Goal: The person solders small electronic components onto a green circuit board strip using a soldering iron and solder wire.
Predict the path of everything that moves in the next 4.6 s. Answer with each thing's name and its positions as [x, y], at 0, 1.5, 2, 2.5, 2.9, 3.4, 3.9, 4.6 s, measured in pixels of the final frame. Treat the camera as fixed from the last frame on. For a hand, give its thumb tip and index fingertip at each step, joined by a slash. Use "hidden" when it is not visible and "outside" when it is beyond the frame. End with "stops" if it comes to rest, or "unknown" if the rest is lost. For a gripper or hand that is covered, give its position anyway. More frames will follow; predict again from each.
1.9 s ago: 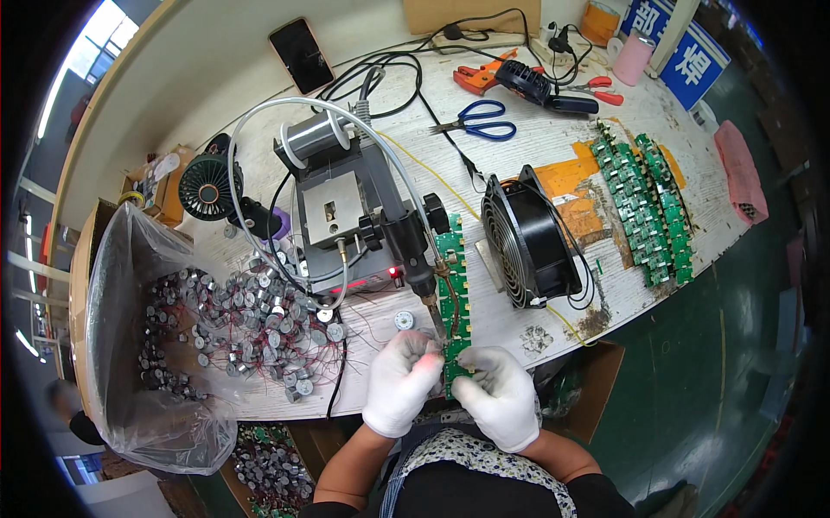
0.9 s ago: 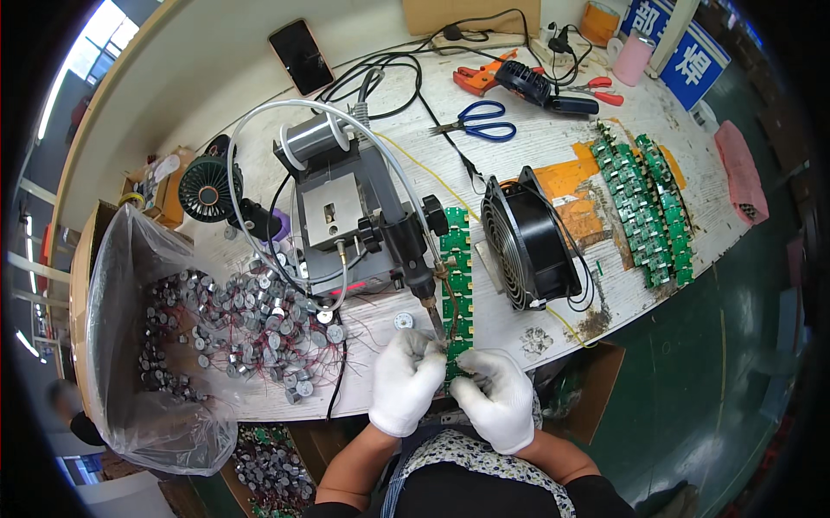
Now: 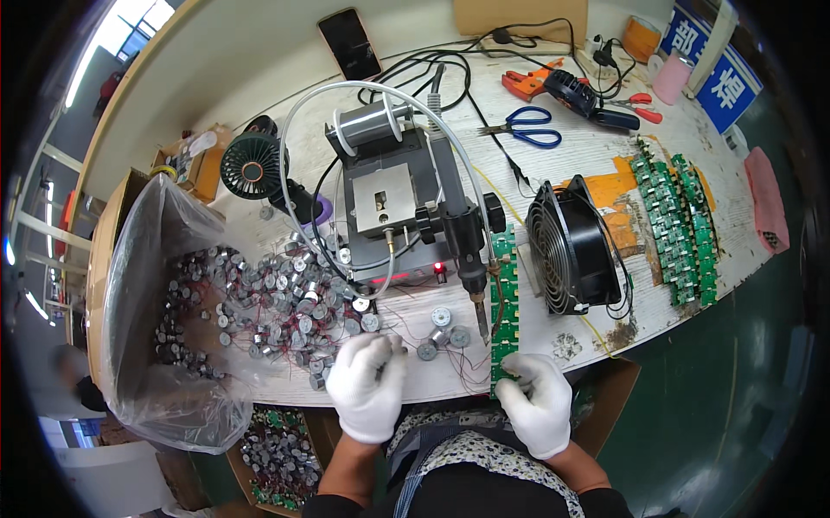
small silver wired motor: [441, 316] [441, 316] [426, 325] [420, 348] [419, 349] [416, 351] hidden hidden
left hand: [399, 349]/[394, 345] [425, 365]/[418, 357] [402, 347]/[403, 336] [411, 352]/[417, 325] [412, 366]/[411, 360] [464, 370]/[461, 363] [471, 372]/[463, 364] [466, 351]/[463, 354]
right hand: [504, 384]/[510, 362] [508, 381]/[511, 361] [510, 382]/[513, 363] [505, 383]/[509, 363] [500, 391]/[502, 372] [498, 387]/[502, 359] [495, 389]/[490, 368] [487, 398]/[499, 366]

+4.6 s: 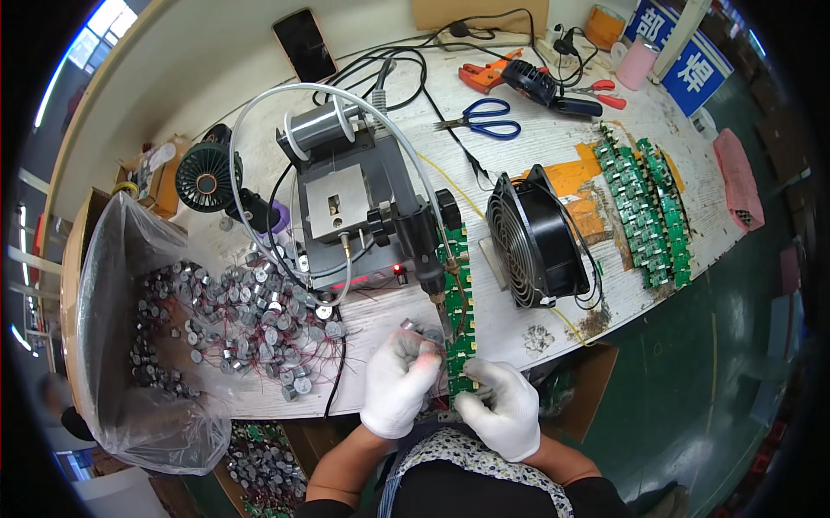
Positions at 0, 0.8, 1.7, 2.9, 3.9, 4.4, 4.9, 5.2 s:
green circuit board strip: [459, 313] [462, 302] [459, 309] [457, 306] [461, 306] [457, 314] [455, 342] [464, 349]
right hand: [461, 397]/[469, 364] [464, 388]/[474, 358] [463, 394]/[471, 363] [463, 388]/[469, 357] [465, 394]/[473, 364] [461, 397]/[470, 366] [471, 401]/[482, 349] [496, 404]/[482, 329]

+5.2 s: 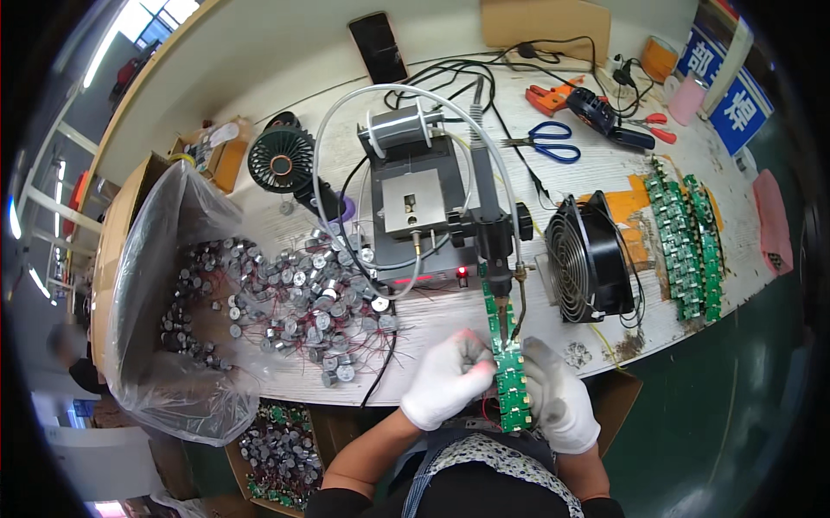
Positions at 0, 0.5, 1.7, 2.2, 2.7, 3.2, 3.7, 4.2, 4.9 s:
small silver wired motor: hidden [377, 328] [377, 328] [377, 328] [421, 331] [434, 322] [424, 326] [439, 333] [437, 333]
left hand: [490, 364]/[484, 365] [361, 347]/[352, 342] [367, 365]/[360, 362] [399, 360]/[400, 354] [449, 365]/[453, 351] [462, 374]/[467, 359] [456, 366]/[462, 352] [464, 381]/[474, 368] [463, 383]/[463, 370]
right hand: [531, 410]/[524, 339] [510, 384]/[524, 334] [512, 384]/[527, 337] [509, 385]/[523, 338] [499, 395]/[500, 377] [501, 393]/[501, 375] [495, 398]/[498, 383] stops

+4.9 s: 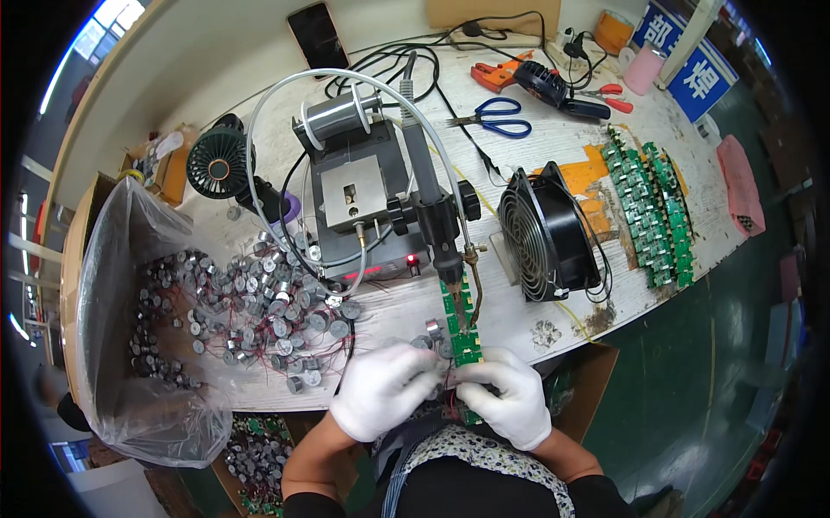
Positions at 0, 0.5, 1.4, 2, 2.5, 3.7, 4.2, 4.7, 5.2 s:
green circuit board strip: [464, 339] [471, 339] [472, 324] [470, 320] [471, 327] stops
left hand: [431, 375]/[430, 362] [443, 359]/[432, 352] [446, 340]/[443, 342] [447, 339]/[442, 337] [443, 347]/[436, 349] [448, 346]/[444, 345] stops
right hand: [464, 392]/[463, 372] [470, 384]/[486, 329] [473, 369]/[484, 313] [474, 370]/[485, 315] [473, 370]/[482, 318] [468, 376]/[479, 329] [472, 375]/[476, 326] stops

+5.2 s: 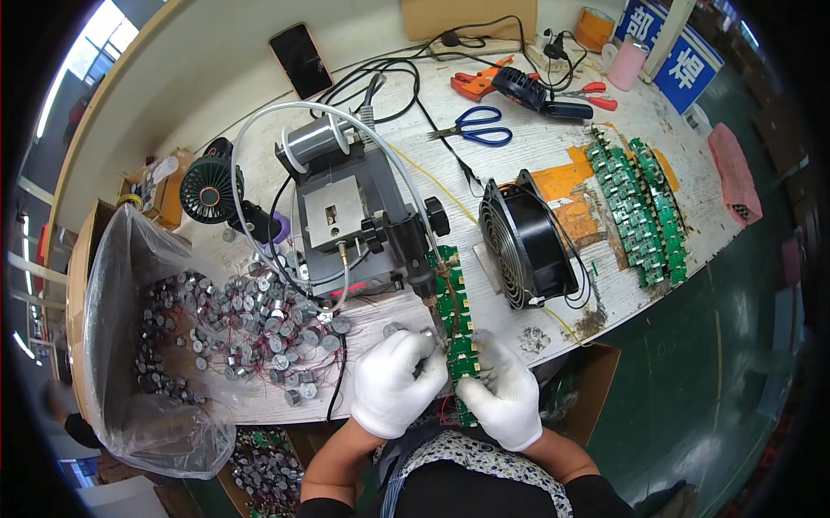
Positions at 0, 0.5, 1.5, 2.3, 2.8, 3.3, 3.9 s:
green circuit board strip: [458, 337] [458, 342] [457, 336] [456, 343] [474, 340] stops
left hand: [439, 354]/[429, 353] [438, 354]/[426, 358] [435, 352]/[427, 351] [437, 356]/[426, 356] [428, 366]/[430, 365] [335, 326]/[327, 323] [351, 332]/[347, 327]
right hand: [462, 380]/[463, 332] [461, 382]/[461, 333] [462, 380]/[459, 335] [463, 383]/[460, 334] [482, 375]/[489, 327] stops

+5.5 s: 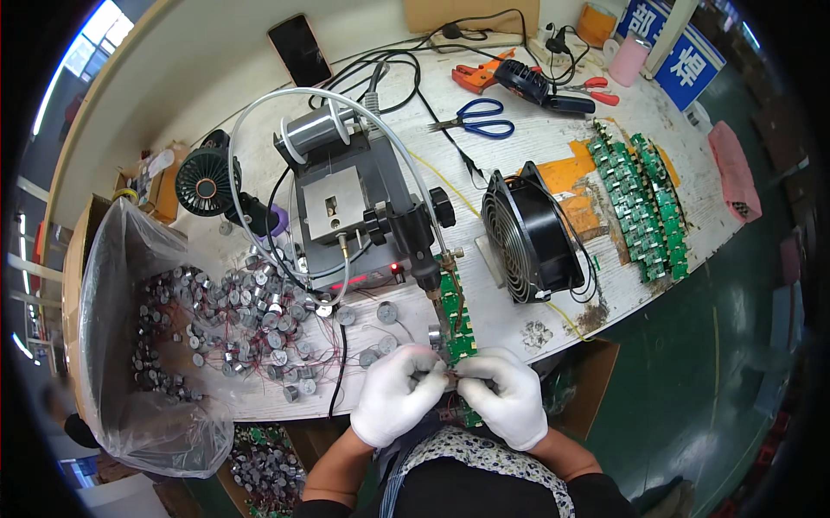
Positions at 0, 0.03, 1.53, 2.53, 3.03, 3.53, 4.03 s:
left hand: [441, 373]/[435, 368] [440, 369]/[433, 364] [438, 341]/[430, 341] [439, 342]/[431, 341] [439, 344]/[430, 341] [438, 342]/[431, 343] [434, 346]/[428, 350]

